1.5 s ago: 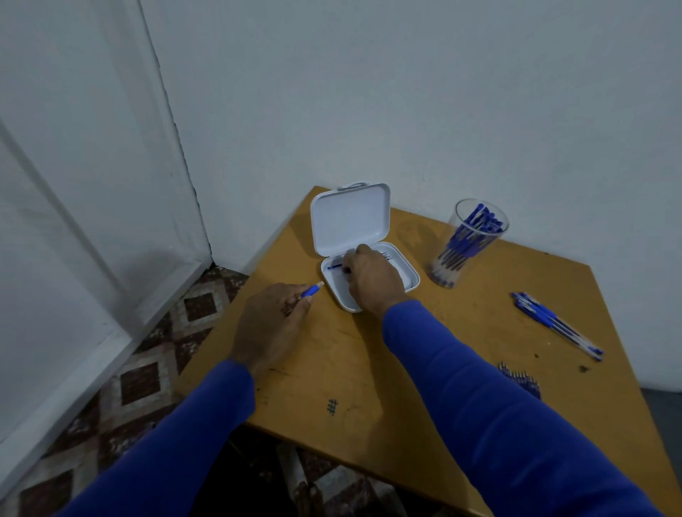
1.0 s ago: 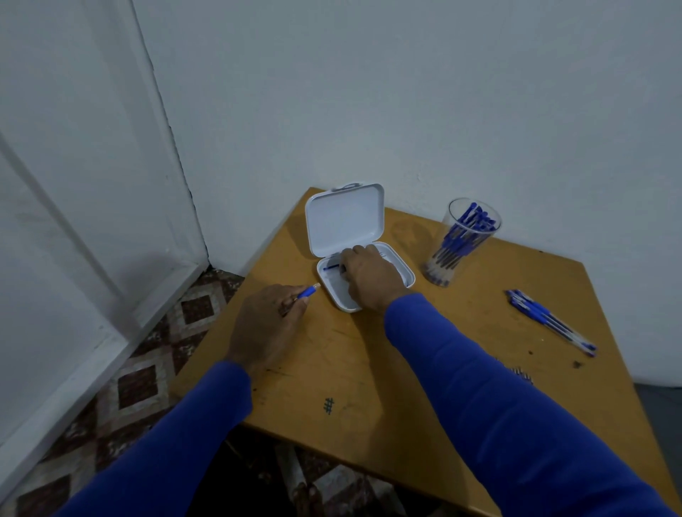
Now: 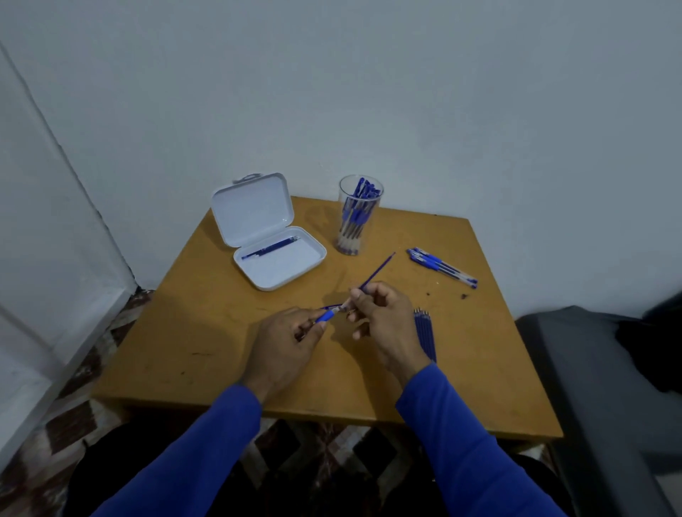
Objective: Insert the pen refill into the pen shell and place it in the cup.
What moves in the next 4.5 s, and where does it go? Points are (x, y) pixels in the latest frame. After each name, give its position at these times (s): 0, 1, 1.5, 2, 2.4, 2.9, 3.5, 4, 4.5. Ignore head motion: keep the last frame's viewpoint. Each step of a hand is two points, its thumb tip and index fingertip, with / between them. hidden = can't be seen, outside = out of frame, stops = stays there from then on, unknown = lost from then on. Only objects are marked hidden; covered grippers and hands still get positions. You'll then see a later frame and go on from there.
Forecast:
blue ink refill: (368, 280) (379, 292) (362, 301) (340, 314) hidden hidden hidden hidden hidden
right hand: (355, 292)/(352, 297) (360, 301)/(355, 305) (366, 290)/(362, 303) (362, 297)/(353, 307) (349, 312)/(346, 310) (363, 315)/(355, 310) (351, 314)/(348, 325) stops

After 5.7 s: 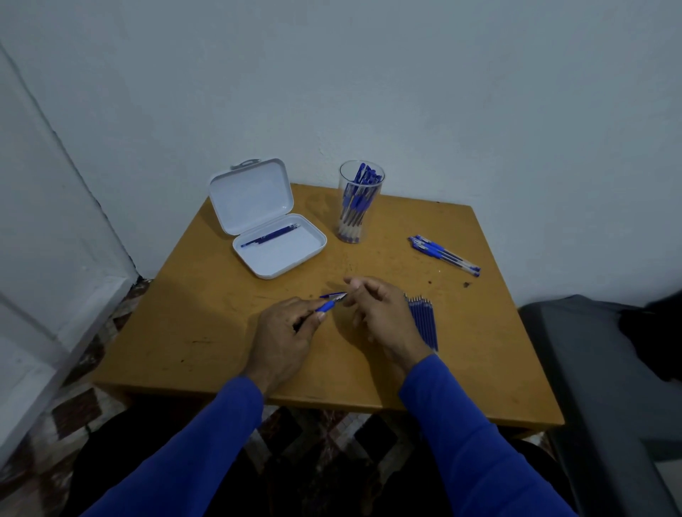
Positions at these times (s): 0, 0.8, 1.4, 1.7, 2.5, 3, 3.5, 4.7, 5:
clear pen shell with blue grip: (319, 311) (320, 313) (320, 314) (320, 313) (322, 312) (363, 237) (384, 137) hidden hidden
clear pen cap with blue clip: (332, 295) (350, 288) (348, 291) (345, 293) (344, 295) (378, 209) (406, 109) hidden hidden
left hand: (322, 311)/(328, 297) (325, 313)/(331, 299) (324, 313)/(330, 299) (325, 313)/(331, 297) (327, 314)/(333, 306) (344, 287)/(345, 260) (353, 282)/(354, 266) (362, 276)/(363, 264) (378, 276)/(379, 263)
right hand: (354, 283)/(344, 283) (363, 290)/(358, 282) (361, 291)/(352, 282) (349, 297)/(349, 287) (343, 300)/(348, 289) (376, 215)/(378, 198) (405, 118)/(412, 100) (417, 201)/(411, 205) (443, 256)/(439, 252)

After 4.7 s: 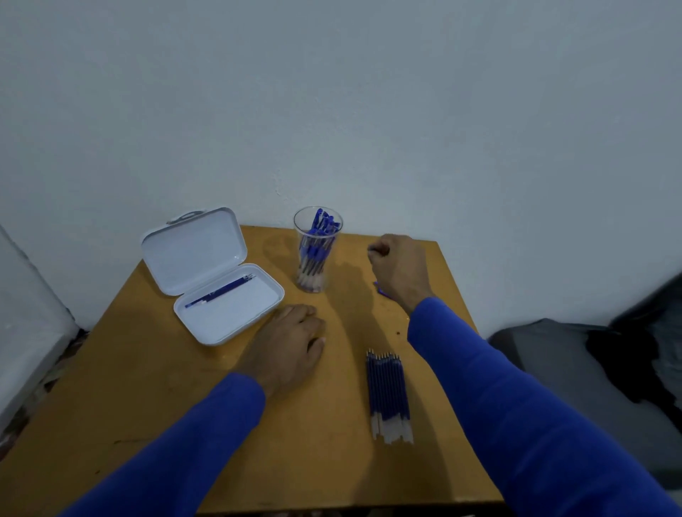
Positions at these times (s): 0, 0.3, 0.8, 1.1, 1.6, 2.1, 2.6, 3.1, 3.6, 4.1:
clear pen shell with blue grip: (383, 291) (383, 291) (401, 303) (400, 305) (361, 311) (272, 367) (260, 398) stops
clear pen cap with blue clip: (385, 292) (385, 292) (387, 298) (389, 298) (348, 297) (287, 350) (291, 382) (293, 388) (296, 389) (302, 384)
left hand: (323, 334)/(324, 318) (340, 333)/(342, 316) (341, 332)/(340, 317) (340, 332)/(340, 317) (326, 336)/(327, 318) (265, 373)/(271, 358) (273, 394)/(272, 392) (274, 395)/(281, 402) (276, 394)/(282, 397) (275, 391)/(284, 394)
right hand: (377, 249)/(371, 253) (410, 302)/(405, 297) (403, 305)/(403, 296) (402, 305)/(402, 298) (362, 312)/(355, 308) (265, 370)/(274, 364) (284, 383)/(283, 377) (290, 386)/(286, 383) (293, 386)/(288, 384) (299, 379)/(294, 378)

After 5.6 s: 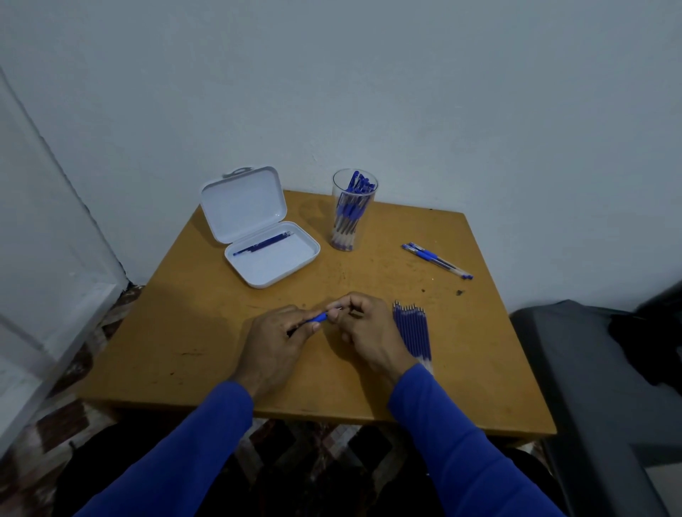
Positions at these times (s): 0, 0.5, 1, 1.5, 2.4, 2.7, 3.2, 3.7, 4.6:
small metal pen tip: (335, 311) (338, 312) (334, 311) (344, 306) (347, 313) hidden hidden hidden (347, 317)
blue ink refill: hidden hidden hidden (333, 310) (330, 311) (333, 309) (337, 305) (367, 286) (388, 311)
right hand: (334, 309)/(329, 311) (333, 311)/(329, 299) (335, 299)/(336, 314) (337, 307)/(334, 309) (346, 312)/(345, 305) (344, 310)/(337, 308) (344, 299)/(341, 296) (378, 274)/(372, 274) (387, 310)/(391, 306)

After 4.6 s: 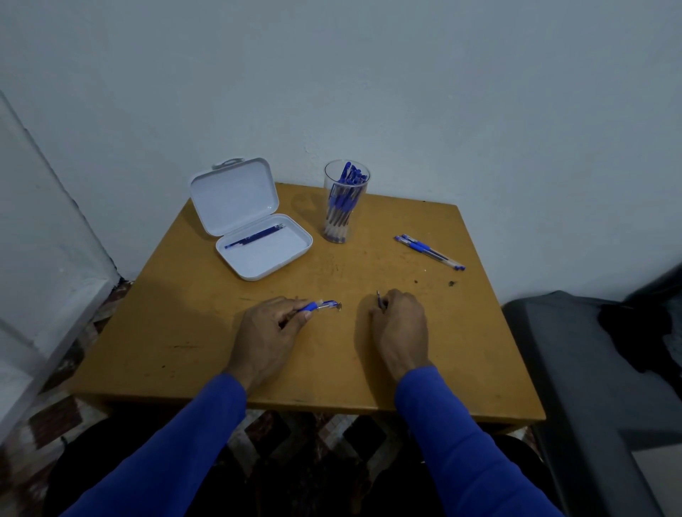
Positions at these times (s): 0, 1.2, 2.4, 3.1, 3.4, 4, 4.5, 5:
clear pen shell with blue grip: (300, 311) (301, 311) (209, 269) (188, 275) (188, 273) (270, 292) (302, 303) (304, 305)
blue ink refill: (380, 302) hidden (423, 327) stops
blue ink refill: hidden hidden hidden hidden (234, 240) (310, 256) (356, 258) (358, 264)
left hand: (307, 310)/(310, 297) (307, 311)/(310, 297) (216, 266)/(217, 257) (192, 269)/(194, 260) (194, 271)/(194, 259) (278, 292)/(282, 279) (310, 302)/(313, 289) (312, 306)/(318, 293)
right hand: (379, 301)/(384, 298) (384, 301)/(384, 299) (269, 252)/(261, 243) (252, 248)/(244, 241) (250, 243)/(241, 232) (307, 265)/(305, 268) (341, 268)/(337, 277) (341, 273)/(337, 282)

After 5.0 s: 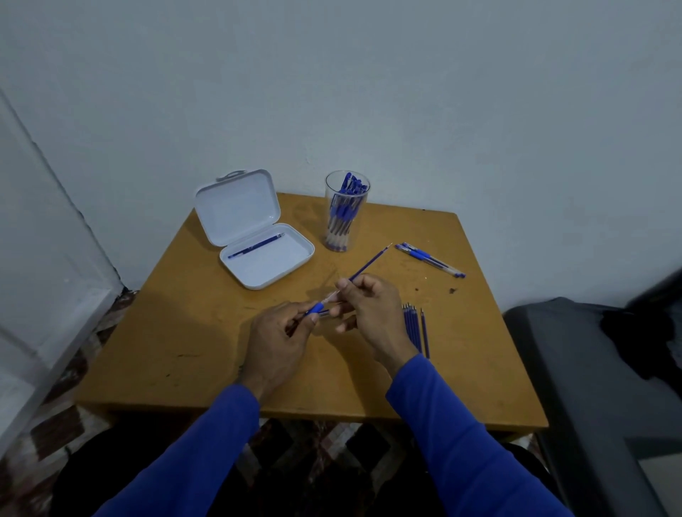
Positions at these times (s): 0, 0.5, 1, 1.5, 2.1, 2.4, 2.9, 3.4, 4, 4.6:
blue ink refill: (359, 273) (350, 281) (327, 300) (331, 304) hidden hidden hidden hidden hidden hidden
right hand: (343, 281)/(339, 290) (344, 273)/(342, 287) (349, 305)/(348, 295) (346, 306)/(344, 307) (338, 306)/(335, 306) (338, 304)/(338, 307) (329, 295)/(339, 312) (331, 303)/(330, 302) (329, 302)/(333, 311) (327, 304)/(330, 310)

